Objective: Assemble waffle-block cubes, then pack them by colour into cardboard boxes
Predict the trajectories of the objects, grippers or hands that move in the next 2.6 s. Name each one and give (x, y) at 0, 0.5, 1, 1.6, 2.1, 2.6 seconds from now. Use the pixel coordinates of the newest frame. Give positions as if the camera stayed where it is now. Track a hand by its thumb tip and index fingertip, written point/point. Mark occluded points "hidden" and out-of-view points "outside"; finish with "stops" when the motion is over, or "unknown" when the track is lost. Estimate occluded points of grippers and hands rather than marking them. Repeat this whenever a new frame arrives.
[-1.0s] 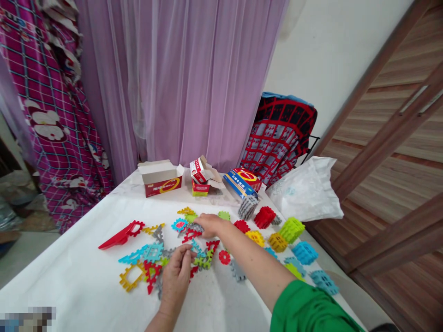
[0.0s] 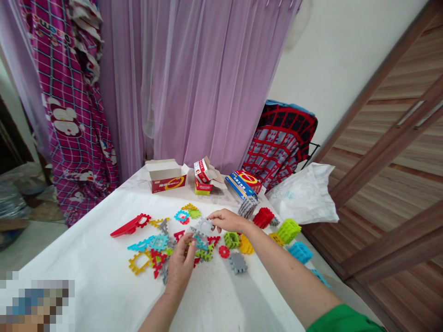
grey square waffle piece: (204, 227) (199, 240) (202, 243) (258, 198) stops
left hand: (194, 242)/(192, 235) (194, 240)/(193, 241) (198, 243)/(196, 244) (198, 246)/(199, 246) stops
right hand: (212, 223)/(204, 223) (208, 238)/(198, 231) (207, 255)/(198, 238) (259, 205)/(252, 192) (257, 205)/(249, 194) (262, 204)/(250, 192)

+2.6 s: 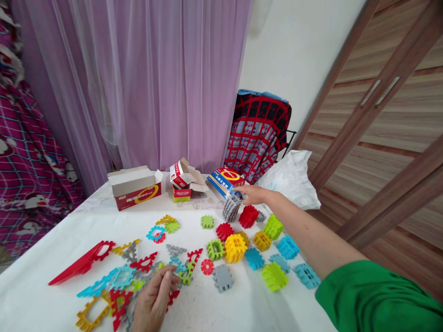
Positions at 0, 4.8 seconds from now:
left hand: (171, 276)/(175, 271) (198, 199)/(196, 201)
right hand: (245, 204)/(232, 192) (249, 178)/(246, 184)

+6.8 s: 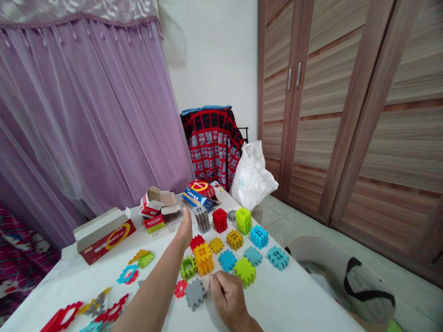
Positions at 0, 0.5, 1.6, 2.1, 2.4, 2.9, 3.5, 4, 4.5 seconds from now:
left hand: (185, 207)/(190, 207) (189, 202)/(198, 201) unknown
right hand: (213, 274)/(215, 296) (218, 269)/(217, 287) (215, 270)/(214, 289) (216, 269)/(214, 287) (215, 270)/(214, 289) (215, 270)/(215, 290) (215, 270)/(215, 289) (211, 274)/(214, 295) (176, 331)/outside

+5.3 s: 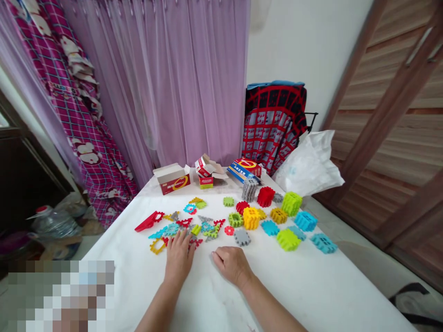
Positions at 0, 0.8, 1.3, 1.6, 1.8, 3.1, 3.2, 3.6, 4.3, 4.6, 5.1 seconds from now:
light blue square waffle piece: (170, 230) (173, 230) (176, 228) (171, 218) (179, 213) (219, 241) (217, 241) (217, 234) (217, 238) (299, 225) (326, 238)
left hand: (191, 243)/(193, 235) (175, 243)/(178, 236) (177, 232)/(175, 227) (169, 222)/(168, 222) (174, 216)/(173, 216) (212, 236)/(211, 242) (211, 235)/(209, 239) (215, 239)/(210, 241) (207, 232)/(208, 238) (209, 234)/(210, 239) (214, 238)/(213, 241)
right hand: (215, 252)/(219, 262) (212, 252)/(217, 264) (212, 251)/(217, 264) (212, 252)/(216, 263) (211, 251)/(216, 262) (223, 237)/(222, 229) (220, 243)/(219, 231) (220, 239)/(224, 237) (219, 249)/(221, 233) (297, 233)/(306, 227) (326, 242)/(337, 241)

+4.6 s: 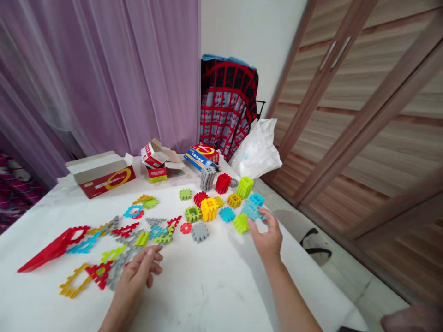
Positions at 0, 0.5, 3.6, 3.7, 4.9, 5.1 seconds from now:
light blue square waffle piece: (252, 211) (271, 215) stops
red square waffle frame piece: (76, 234) (76, 234) (76, 234) (76, 234) (81, 228) (114, 217)
left hand: (156, 248)/(161, 248) (163, 251)/(165, 251) (156, 254)/(159, 262) (158, 256)/(160, 267) (89, 233)/(89, 236) (110, 224)/(113, 226)
right hand: (251, 220)/(257, 212) (270, 219)/(277, 216) (237, 231)/(237, 219) (221, 239)/(219, 230) (193, 254)/(183, 258) (193, 254)/(183, 257)

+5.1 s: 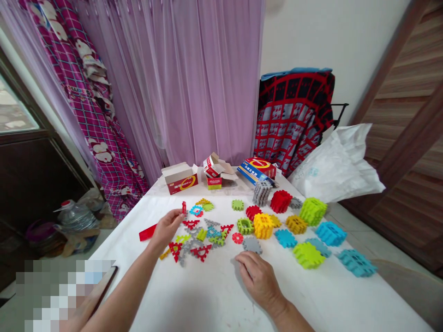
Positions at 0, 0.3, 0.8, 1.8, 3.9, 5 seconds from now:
red square waffle frame piece: (184, 209) (213, 235) (228, 249) (225, 258) (280, 192) (278, 195)
left hand: (183, 214)/(184, 216) (208, 237)/(208, 242) (223, 255)/(221, 257) (220, 252)/(218, 263) unknown
right hand: (243, 262)/(234, 261) (239, 251)/(233, 241) (230, 247)/(229, 243) (226, 269)/(223, 250) (289, 196)/(279, 187) (216, 262)/(209, 265)

